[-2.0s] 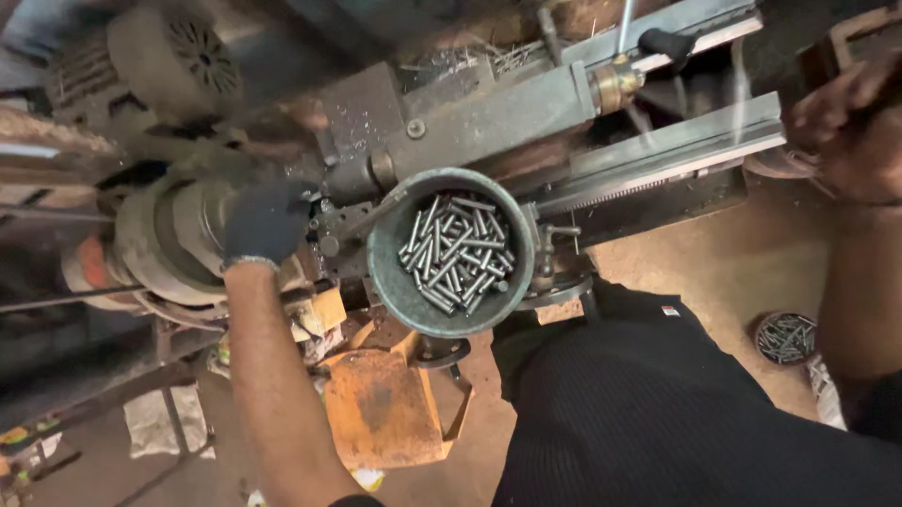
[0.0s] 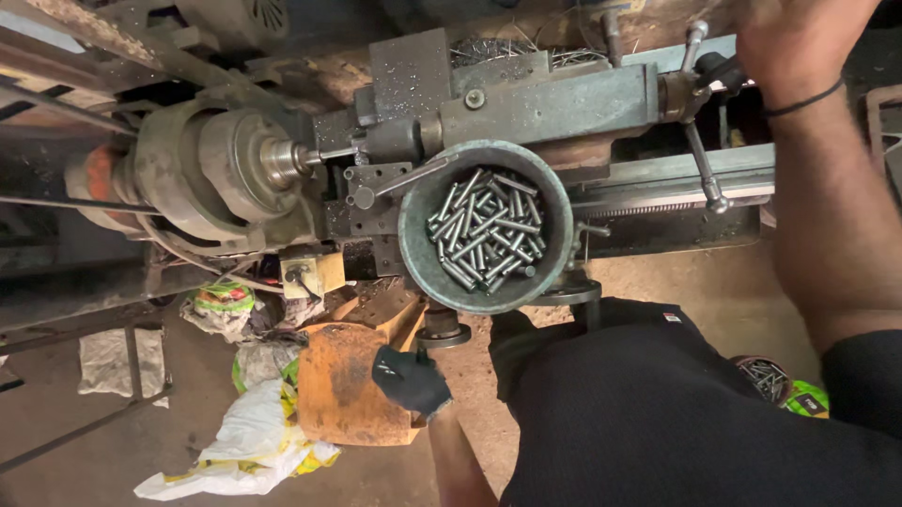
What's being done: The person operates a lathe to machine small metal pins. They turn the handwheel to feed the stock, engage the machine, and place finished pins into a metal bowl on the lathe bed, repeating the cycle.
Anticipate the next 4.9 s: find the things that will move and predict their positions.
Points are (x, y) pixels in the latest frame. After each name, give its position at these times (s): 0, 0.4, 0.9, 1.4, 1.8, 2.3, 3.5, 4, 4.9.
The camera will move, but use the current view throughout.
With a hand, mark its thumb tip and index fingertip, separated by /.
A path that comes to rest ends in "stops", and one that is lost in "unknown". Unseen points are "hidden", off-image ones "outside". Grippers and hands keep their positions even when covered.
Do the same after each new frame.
small metal pin: (385, 369) (397, 371) hidden hidden hidden hidden (336, 151) stops
small metal pin: hidden hidden hidden hidden hidden hidden hidden (400, 368) (354, 373)
left hand: (381, 352)/(385, 351) (397, 354)/(415, 359) (306, 285)/(296, 277) (330, 159)/(343, 136) (343, 156)/(356, 133) (343, 163)/(354, 143) (445, 341)/(453, 346) (405, 353)/(417, 363) (373, 353)/(354, 350)
right hand: outside/(779, 1) outside/(765, 24) (765, 126)/(738, 156) (714, 74)/(667, 100) (713, 73)/(679, 83) (882, 68)/(786, 107) (784, 25)/(756, 45) (777, 27)/(755, 49) (763, 170)/(742, 212)

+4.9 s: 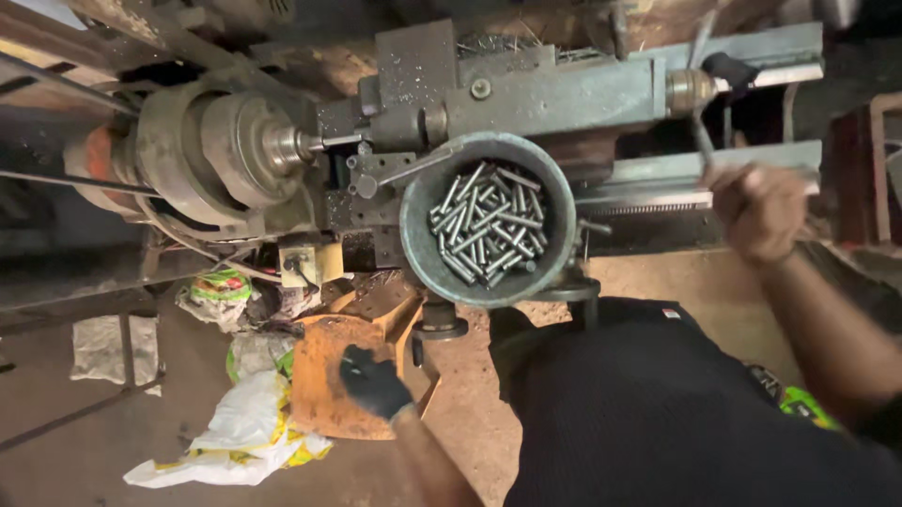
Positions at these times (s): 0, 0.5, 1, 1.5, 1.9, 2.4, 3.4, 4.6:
small metal pin: (350, 365) (350, 270) (352, 140) (344, 142) stops
left hand: (369, 345)/(350, 342) (318, 151)/(310, 128) (335, 147)/(347, 132) (329, 146)/(345, 134) (322, 170)/(316, 147) (413, 344)/(410, 344) (410, 344)/(423, 358) (316, 172)/(305, 156)
right hand: (767, 169)/(744, 211) (734, 92)/(699, 104) (699, 112)/(694, 59) (896, 58)/(805, 140) (824, 156)/(778, 140) (790, 6)/outside outside/(778, 7) (753, 88)/(713, 106)

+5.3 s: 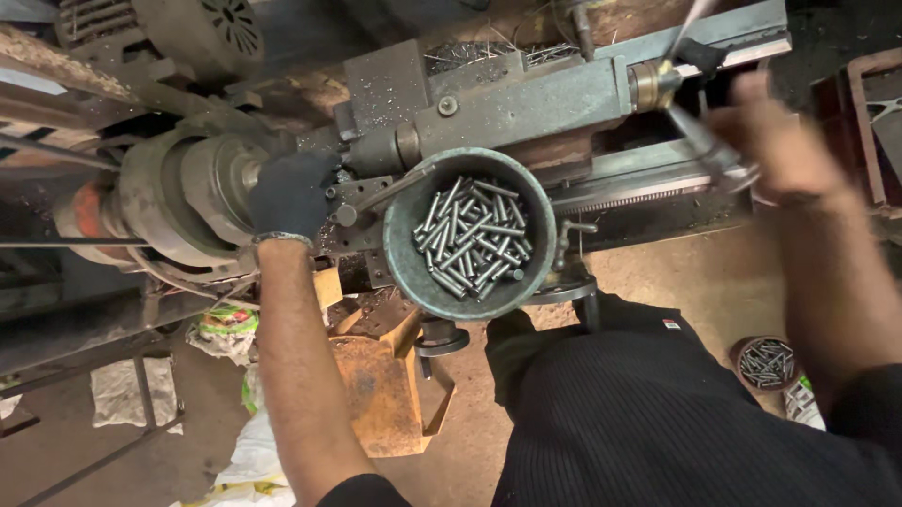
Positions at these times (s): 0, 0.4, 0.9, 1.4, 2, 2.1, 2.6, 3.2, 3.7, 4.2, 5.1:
small metal pin: hidden hidden hidden hidden hidden hidden hidden hidden hidden (292, 178) (327, 170)
left hand: (325, 180)/(334, 165) (323, 179)/(336, 162) (360, 322)/(358, 322) (473, 340)/(478, 343) (463, 337)/(409, 331) (465, 343)/(411, 340) (421, 343)/(423, 336) (382, 330)/(363, 329) (474, 236)/(478, 231) (283, 194)/(281, 178) (308, 182)/(315, 162)
right hand: (717, 107)/(690, 149) (826, 128)/(772, 147) outside outside outside outside outside/(740, 11) (730, 136)/(701, 167) (659, 101)/(644, 97) (658, 128)/(657, 117) (863, 80)/(809, 172)

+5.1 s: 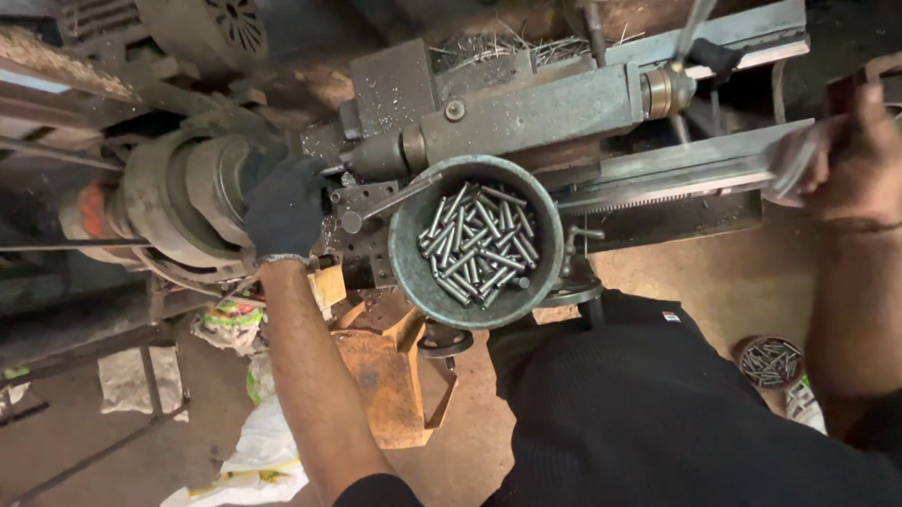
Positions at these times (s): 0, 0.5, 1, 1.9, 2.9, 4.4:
left hand: (312, 183)/(320, 163) (310, 227)/(306, 211) (402, 334)/(435, 337) (466, 343)/(417, 333) (388, 333)/(387, 339) (322, 177)/(338, 162)
right hand: (884, 90)/(823, 182) (698, 138)/(667, 154) (690, 131)/(680, 175) (691, 131)/(676, 177) unknown

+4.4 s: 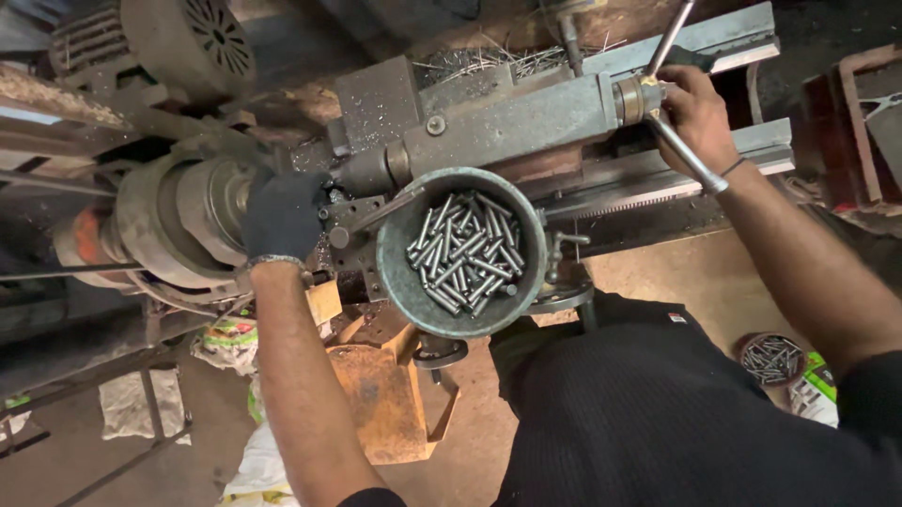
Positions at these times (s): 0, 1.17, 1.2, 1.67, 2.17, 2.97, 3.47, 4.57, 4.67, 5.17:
small metal pin: hidden hidden hidden hidden hidden hidden hidden (415, 218) (333, 197) hidden
left hand: (312, 194)/(328, 179) (425, 345)/(441, 357) (437, 346)/(449, 356) (426, 360)/(417, 337) (419, 347)/(408, 339) (372, 364)/(359, 362) (446, 226)/(445, 211) (434, 219)/(430, 207) (324, 202)/(333, 192) (305, 187)/(314, 175)
right hand: (652, 108)/(646, 91) (651, 139)/(654, 180) (651, 138)/(654, 180) (652, 140)/(649, 176) (643, 149)/(652, 178) outside (647, 81)/(648, 38) (635, 101)/(634, 85) stops

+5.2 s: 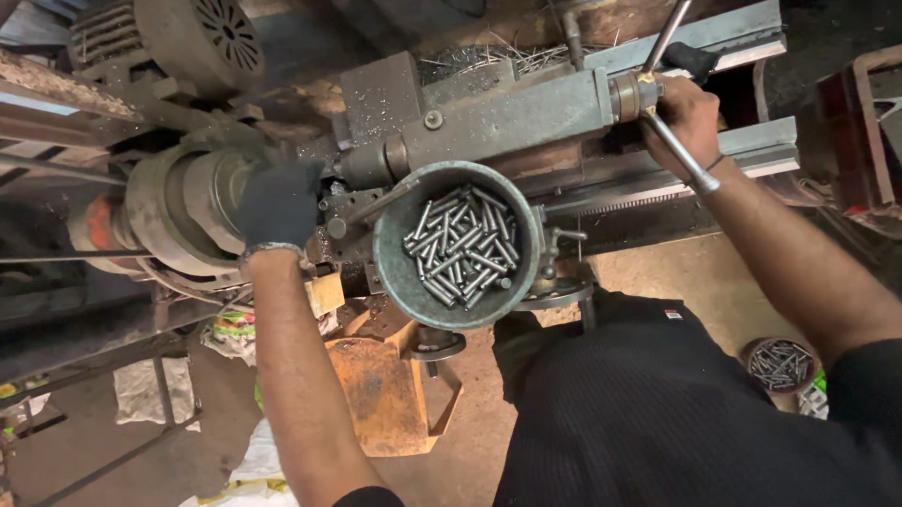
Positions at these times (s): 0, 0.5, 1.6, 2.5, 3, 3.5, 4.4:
left hand: (309, 179)/(318, 168) (309, 187)/(326, 175) (450, 340)/(424, 330) (450, 347)/(409, 336) (434, 342)/(441, 334) (377, 348)/(374, 346) (420, 235)/(415, 221)
right hand: (639, 100)/(634, 83) (713, 170)/(712, 176) (648, 127)/(635, 154) (648, 129)/(637, 156) (626, 124)/(648, 138) unknown

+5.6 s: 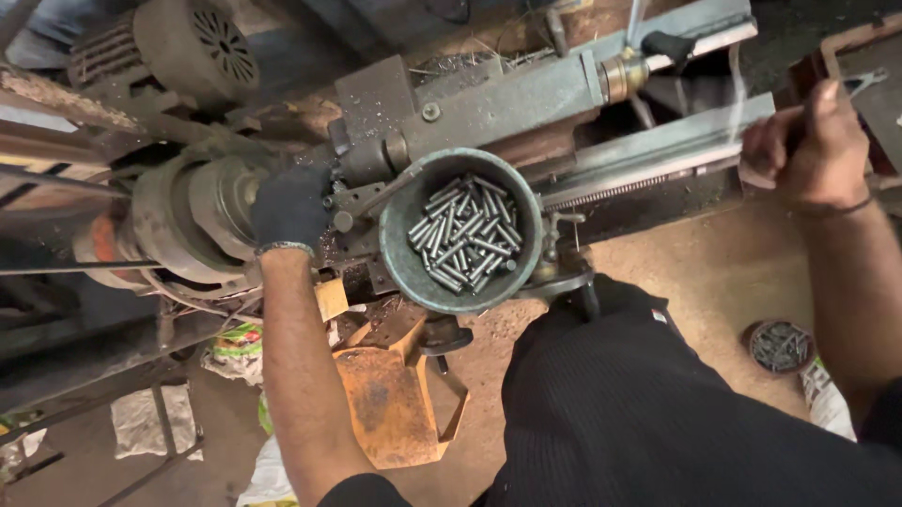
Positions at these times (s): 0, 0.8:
left hand: (318, 189)/(322, 181) (440, 341)/(454, 348)
right hand: (815, 76)/(771, 167) (714, 13)/(713, 19)

